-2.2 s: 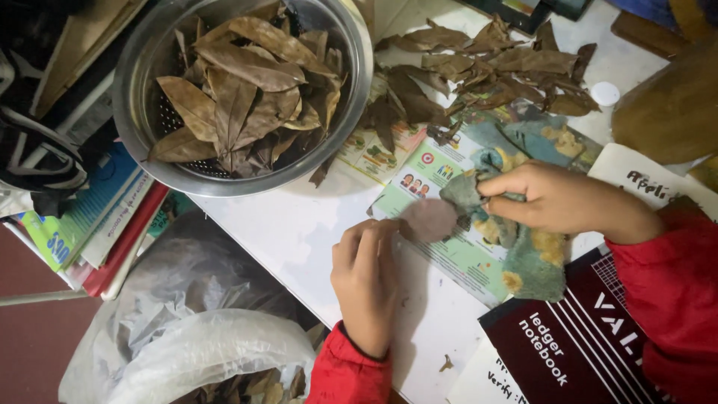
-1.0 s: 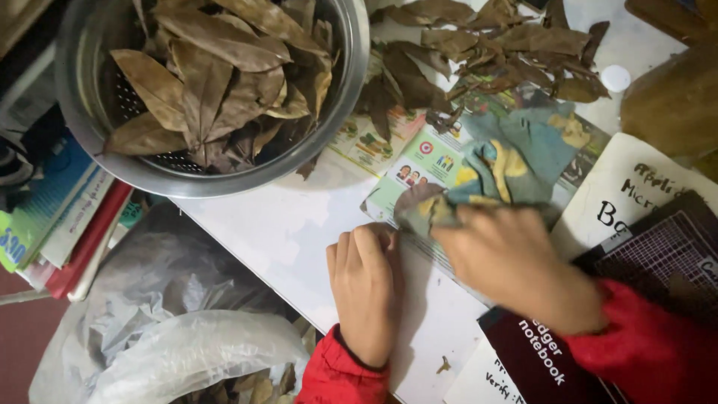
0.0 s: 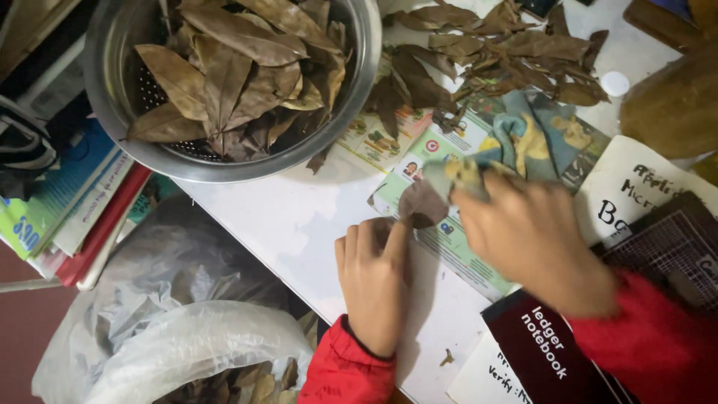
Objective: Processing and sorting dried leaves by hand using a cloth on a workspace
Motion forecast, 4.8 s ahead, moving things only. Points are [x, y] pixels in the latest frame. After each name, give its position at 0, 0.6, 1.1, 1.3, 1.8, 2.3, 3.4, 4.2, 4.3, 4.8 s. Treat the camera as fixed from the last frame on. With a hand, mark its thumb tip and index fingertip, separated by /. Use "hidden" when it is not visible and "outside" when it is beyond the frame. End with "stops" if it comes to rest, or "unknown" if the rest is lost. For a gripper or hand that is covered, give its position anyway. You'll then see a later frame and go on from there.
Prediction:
blue and yellow cloth: [514, 149] [499, 159] [515, 146] [521, 143] [521, 143] [535, 143] [509, 155] stops
round pinkish-brown leaf: [423, 203] [408, 190] [392, 210] [268, 103] [266, 81] stops
left hand: [401, 239]/[405, 224] [396, 244]/[401, 220] [345, 241]/[350, 246] [254, 153]/[263, 151] [431, 59]/[447, 33] [444, 79]/[444, 56] [416, 199]/[404, 179] [429, 245]/[420, 179] [430, 246]/[421, 173] [427, 248]/[419, 163]
right hand: [469, 201]/[466, 204] [437, 222]/[434, 223] [464, 185]/[453, 185] [458, 183]/[455, 191] [446, 195]/[450, 197] [457, 175]/[464, 181] [438, 232]/[470, 221] [452, 218]/[446, 222] [467, 201]/[461, 217] [481, 219]/[457, 220]

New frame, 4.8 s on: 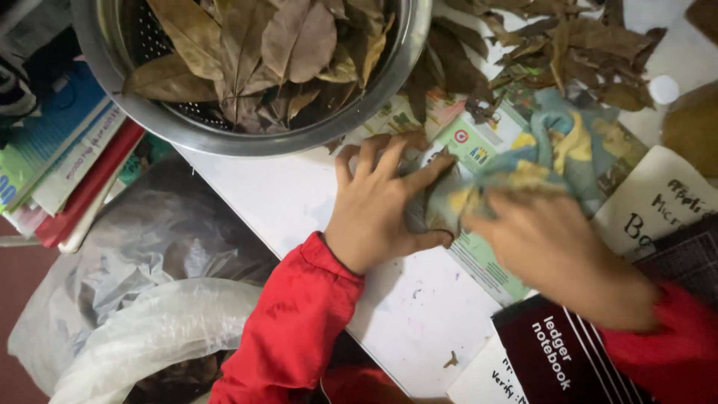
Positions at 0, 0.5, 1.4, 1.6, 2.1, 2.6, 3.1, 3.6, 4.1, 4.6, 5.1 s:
blue and yellow cloth: [542, 157] [550, 142] [548, 174] [550, 165] [540, 182] [540, 172] [562, 177] [558, 182] [551, 176] [554, 162] [548, 161]
olive-tan dried leaf: [438, 200] [444, 206] [446, 200] [448, 193] [449, 199] [445, 200] [449, 258] [439, 272] [456, 221] [453, 223] [455, 235]
left hand: [447, 246]/[451, 156] [453, 249]/[444, 152] [452, 265]/[449, 154] [461, 259]/[451, 157] [446, 198]/[449, 158] [426, 192]/[437, 174] [457, 250]/[426, 290] [452, 316]/[438, 312] [479, 318]/[468, 260] [479, 307]/[464, 251] [484, 303]/[461, 263]
right hand: [505, 221]/[478, 219] [501, 201]/[482, 201] [526, 260]/[505, 269] [514, 233]/[498, 241] [513, 272]/[480, 272] [506, 263]/[541, 270] [536, 212]/[515, 198] [526, 220]/[510, 217] [509, 247]/[498, 245] [499, 233]/[490, 227] [499, 230]/[486, 235]

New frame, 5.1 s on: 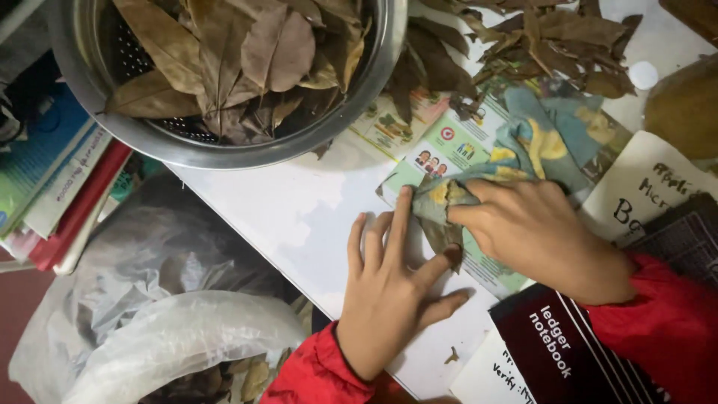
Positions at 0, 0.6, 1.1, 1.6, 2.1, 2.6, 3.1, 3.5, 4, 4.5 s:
blue and yellow cloth: [530, 151] [539, 148] [531, 174] [534, 167] [539, 170] [552, 155] [560, 158] [570, 160] [553, 157] [548, 157]
olive-tan dried leaf: [441, 230] [452, 231] [449, 217] [438, 247] [250, 5] outside outside stops
curled brown dried leaf: hidden hidden hidden hidden hidden hidden hidden hidden [471, 181] [483, 215]
left hand: [474, 296]/[450, 258] [471, 306]/[443, 234] [457, 299]/[436, 211] [438, 257]/[422, 266] [266, 19]/[255, 35] [346, 41]/outside [574, 39]/[630, 5] [609, 17]/[617, 16] [475, 212]/[473, 209] [504, 282]/[478, 289]
right hand: [486, 222]/[475, 228] [497, 202]/[493, 215] [482, 271]/[494, 287] [517, 242]/[535, 266] [498, 251]/[516, 272] [498, 246]/[503, 257] [499, 244]/[528, 251] [491, 247]/[501, 255] [541, 201]/[520, 197] [495, 210]/[521, 224]

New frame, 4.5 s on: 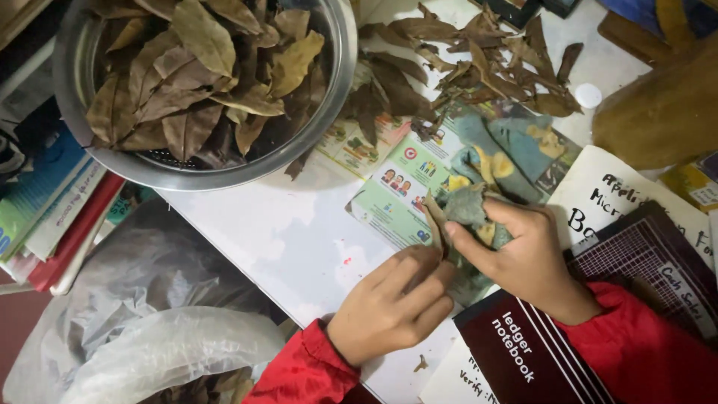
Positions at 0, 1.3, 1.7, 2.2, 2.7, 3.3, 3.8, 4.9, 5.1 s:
blue and yellow cloth: [494, 174] [494, 169] [494, 168] [491, 164] [501, 167] [498, 154] [494, 165] [489, 172] [491, 173]
curled brown dried leaf: [433, 228] [418, 231] [416, 226] [412, 223] [410, 218] [420, 215] [420, 218] [419, 231] [419, 225]
left hand: [450, 289]/[432, 297] [407, 201]/[400, 210] [399, 248]/[398, 242] [401, 258]/[403, 232] [402, 250]/[400, 242] [414, 223]/[411, 188] [408, 241]/[410, 196] [422, 245]/[418, 199] [424, 249]/[413, 196]
right hand: [452, 223]/[475, 236] [471, 239]/[466, 239] [468, 229]/[459, 225] [462, 218]/[461, 224] [465, 226]/[466, 232] [489, 214]/[473, 209] [493, 225]/[476, 223] [470, 250]/[463, 243] [473, 250]/[467, 244]

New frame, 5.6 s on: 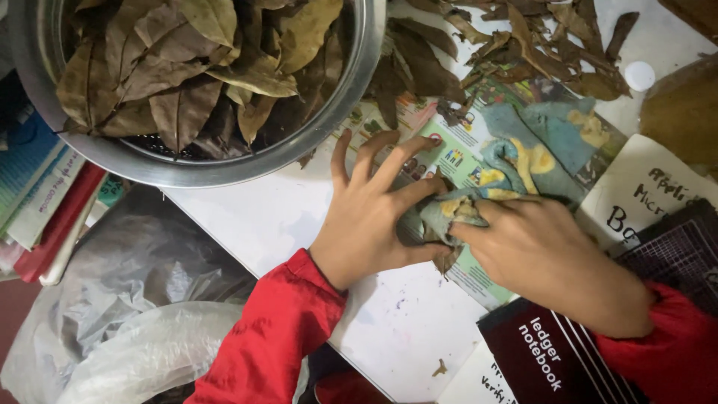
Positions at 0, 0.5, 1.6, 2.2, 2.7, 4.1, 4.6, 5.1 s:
blue and yellow cloth: [522, 163] [526, 160] [528, 162] [538, 163] [547, 162] [530, 160] [545, 152] [541, 176]
curled brown dried leaf: [442, 233] [442, 232] [435, 220] [420, 201] [447, 228] [428, 261] [451, 241] [440, 227]
left hand: [449, 256]/[441, 190] [452, 269]/[445, 188] [429, 232]/[444, 177] [395, 212]/[398, 205] [440, 262]/[435, 263] [434, 290]/[430, 267] [433, 264]/[423, 258] [435, 248]/[431, 187]
right hand: [486, 237]/[473, 237] [505, 234]/[473, 235] [510, 252]/[533, 260] [506, 246]/[518, 255] [512, 223]/[538, 236] [480, 222]/[464, 217] [517, 201]/[515, 226] [495, 265]/[498, 274]

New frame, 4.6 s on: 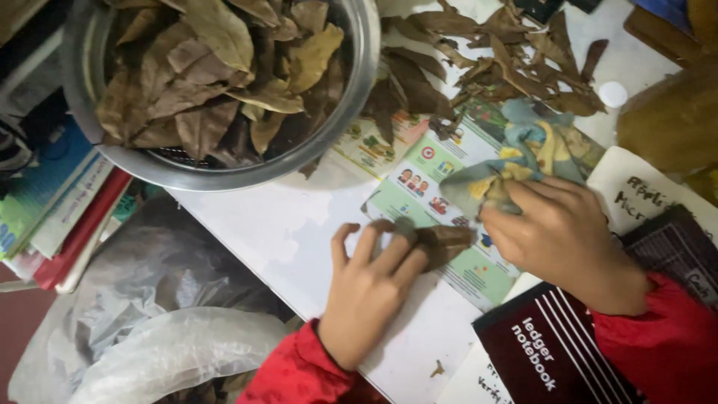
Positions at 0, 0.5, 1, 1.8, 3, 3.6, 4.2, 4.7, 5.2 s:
blue and yellow cloth: [525, 160] [524, 183] [530, 169] [517, 183] [535, 155] [544, 154] [551, 151] [537, 147] [541, 156]
curled brown dried leaf: [442, 241] [430, 229] [421, 235] [420, 231] [409, 277] [210, 130] [241, 80] [263, 44] [263, 44]
dark brown dried leaf: hidden hidden hidden hidden hidden hidden hidden [448, 89] [451, 121]
left hand: [426, 263]/[417, 258] [429, 249]/[422, 191] [424, 265]/[413, 178] [431, 264]/[408, 180] [397, 303]/[412, 229] [238, 143]/[218, 135] [240, 92]/[297, 13] [442, 69]/[441, 69] [422, 153]/[435, 128]
right hand: [503, 206]/[501, 228] [485, 267]/[489, 275] [483, 233]/[465, 233] [472, 250]/[464, 253] [487, 200]/[485, 218] [486, 198]/[485, 212] [486, 201]/[473, 203] [475, 204]/[463, 197] [476, 206]/[466, 204]

